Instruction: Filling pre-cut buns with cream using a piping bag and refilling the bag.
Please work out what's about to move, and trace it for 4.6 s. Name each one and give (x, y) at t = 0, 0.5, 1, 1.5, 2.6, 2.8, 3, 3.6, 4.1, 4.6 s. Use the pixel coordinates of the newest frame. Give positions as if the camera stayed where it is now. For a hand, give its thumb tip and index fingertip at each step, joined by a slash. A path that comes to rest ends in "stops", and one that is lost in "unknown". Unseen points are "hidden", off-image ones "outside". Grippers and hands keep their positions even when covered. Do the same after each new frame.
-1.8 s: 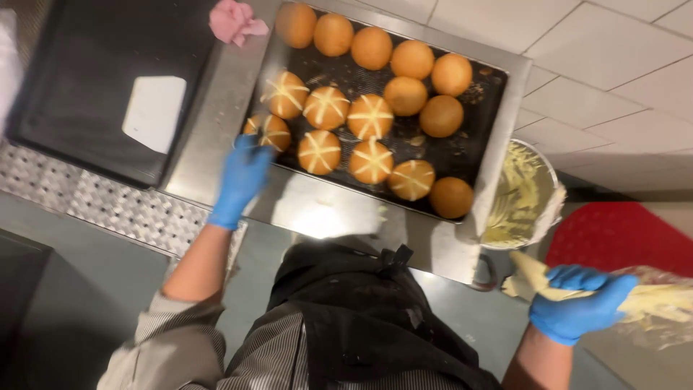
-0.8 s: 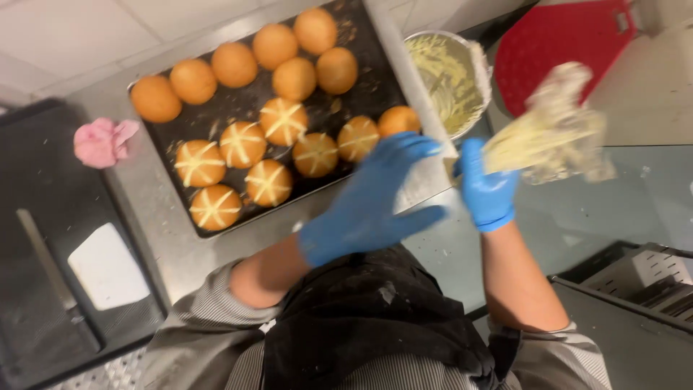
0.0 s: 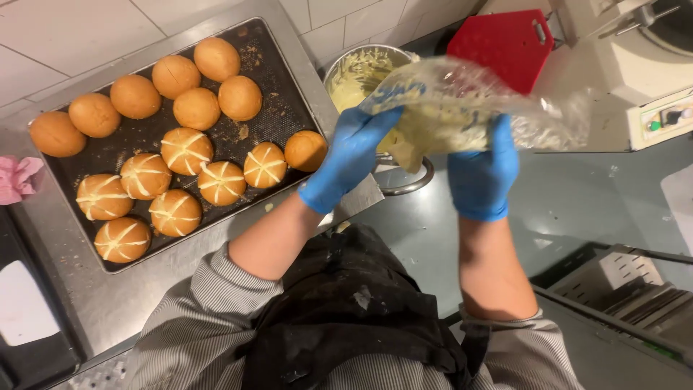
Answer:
clear plastic piping bag with cream: (455, 114) (456, 103) (425, 94) (427, 110) (420, 147) (437, 130) (433, 112) (393, 83) (408, 101) (430, 95)
left hand: (394, 113)/(405, 98) (426, 94)/(437, 72) (411, 95)/(420, 81) (384, 129)/(390, 132) (438, 158)/(419, 141) (446, 137)/(427, 120) (437, 131)/(426, 111) (413, 93)/(407, 93) (420, 97)/(407, 81) (420, 98)/(408, 79)
right hand: (495, 118)/(473, 95) (442, 121)/(431, 97) (459, 102)/(450, 104) (471, 108)/(459, 105) (459, 108)/(442, 116) (464, 94)/(450, 102) (467, 72)/(462, 78) (417, 101)/(420, 100) (464, 78)/(459, 79) (465, 44)/(444, 64)

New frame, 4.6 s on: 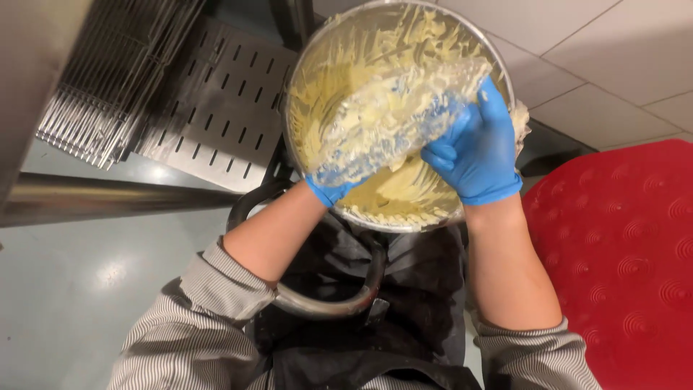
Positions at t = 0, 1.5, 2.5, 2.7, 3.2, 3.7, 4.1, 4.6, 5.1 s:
clear plastic piping bag with cream: (392, 121) (385, 101) (373, 114) (365, 104) (369, 102) (369, 98) (356, 90) (354, 84) (370, 98)
cream-coated metal spoon: (427, 123) (427, 123) hidden hidden hidden hidden (389, 189) (430, 124) outside
left hand: (381, 117)/(389, 83) (387, 104)/(403, 81) (367, 125)/(368, 105) (361, 128)/(361, 107) (360, 118)/(363, 99) (363, 108)/(369, 93) (356, 105)/(360, 88) (358, 101)/(353, 75) (381, 107)/(368, 69)
right hand: (477, 84)/(432, 90) (371, 162)/(372, 158) (397, 133)/(404, 129) (400, 140)/(406, 136) (414, 188)/(418, 185) (403, 174)/(408, 173) (416, 183)/(424, 186) (473, 133)/(477, 145) (592, 44)/(574, 67)

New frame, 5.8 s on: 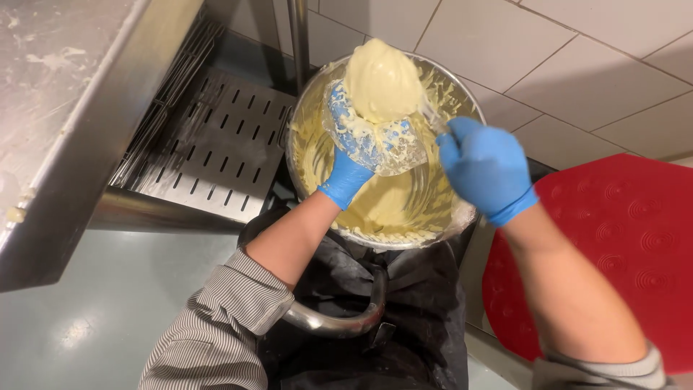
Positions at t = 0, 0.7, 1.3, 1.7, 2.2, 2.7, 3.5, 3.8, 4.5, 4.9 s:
clear plastic piping bag with cream: (374, 135) (363, 118) (382, 123) (382, 125) (374, 113) (406, 139) (377, 115) (387, 120) (384, 120) (387, 115)
cream-coated metal spoon: (395, 89) (409, 92) (442, 76) (440, 87) (468, 73) (452, 111) (429, 168) (512, 67) (448, 90) (468, 64)
left hand: (389, 132)/(364, 102) (383, 138)/(366, 111) (395, 138)/(380, 107) (397, 131)/(363, 93) (389, 135)/(380, 106) (358, 120)/(383, 113) (392, 139)/(374, 110) (405, 138)/(380, 98) (403, 134)/(385, 102) (407, 134)/(383, 96)
right hand: (443, 135)/(454, 143) (464, 163)/(465, 159) (504, 159)/(501, 149) (498, 155)/(496, 149) (517, 96)/(512, 103) (414, 183)/(421, 180) (484, 162)/(481, 159) (577, 130)/(560, 121) (525, 163)/(508, 137) (532, 120)/(516, 130)

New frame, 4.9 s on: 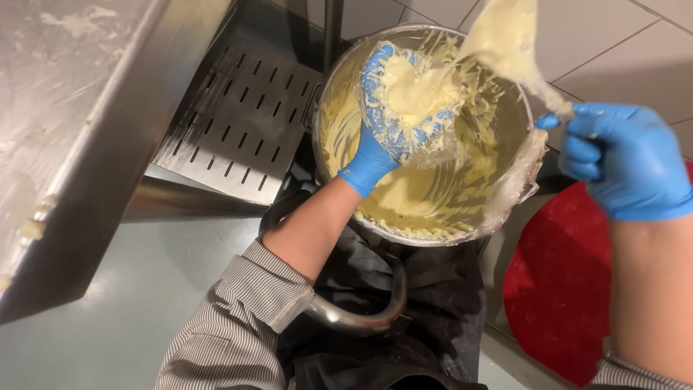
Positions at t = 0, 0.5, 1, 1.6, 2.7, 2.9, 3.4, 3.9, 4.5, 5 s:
clear plastic piping bag with cream: (412, 103) (403, 86) (411, 99) (409, 103) (419, 111) (413, 110) (435, 128) (449, 122) (414, 128) (418, 119)
left hand: (432, 126)/(408, 81) (410, 120)/(389, 81) (404, 114)/(397, 85) (418, 130)/(402, 87) (408, 138)/(405, 73) (371, 141)/(387, 99) (388, 97)/(388, 103) (406, 94)/(408, 97) (390, 88)/(391, 91) (356, 88)/(357, 77)
right hand: (581, 123)/(560, 132) (460, 134)/(459, 125) (431, 120)/(424, 108) (467, 106)/(438, 109) (482, 78)/(466, 67) (472, 74)/(465, 62) (488, 118)/(495, 124) (528, 133)/(523, 130) (427, 164)/(424, 136) (471, 118)/(455, 98)

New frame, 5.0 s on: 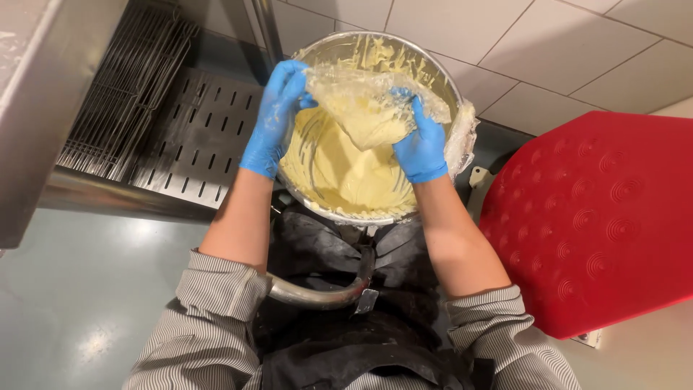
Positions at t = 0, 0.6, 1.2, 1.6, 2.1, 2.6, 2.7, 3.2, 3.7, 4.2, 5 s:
clear plastic piping bag with cream: (370, 106) (393, 119) (401, 134) (413, 127) (411, 133) (415, 123) (414, 126) (430, 114) (434, 120) (435, 111) (500, 160)
left hand: (309, 83)/(311, 75) (374, 108)/(379, 94) (405, 147)/(386, 89) (342, 70)/(340, 46) (378, 91)/(368, 73) (397, 152)/(388, 94) (399, 169)/(396, 102) (407, 140)/(395, 94) (398, 130)/(385, 88) (407, 153)/(396, 93) (380, 98)/(365, 82)
right hand: (417, 100)/(403, 86) (426, 121)/(412, 95) (372, 149)/(384, 107) (434, 98)/(405, 109) (424, 94)/(416, 84) (414, 93)/(410, 117) (412, 94)/(414, 123) (460, 81)/(438, 98) (447, 82)/(429, 96) (458, 84)/(436, 96) (556, 144)/(527, 153)

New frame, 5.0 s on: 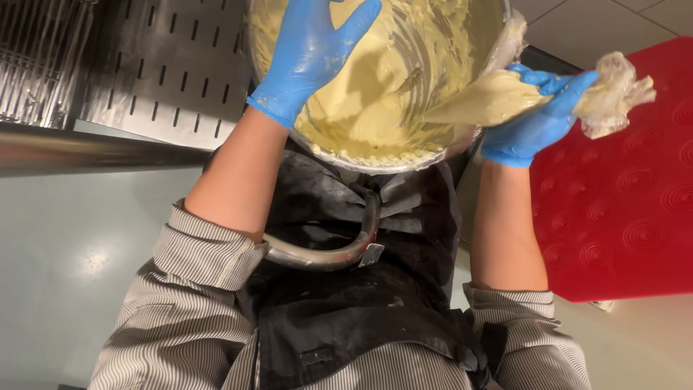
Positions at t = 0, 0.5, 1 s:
clear plastic piping bag with cream: (518, 97) (519, 149) (540, 152)
left hand: (374, 11)/outside (378, 12)/outside (378, 28)/(353, 3)
right hand: (593, 77)/(554, 88) (590, 144)/(549, 150) (616, 141)/(584, 145)

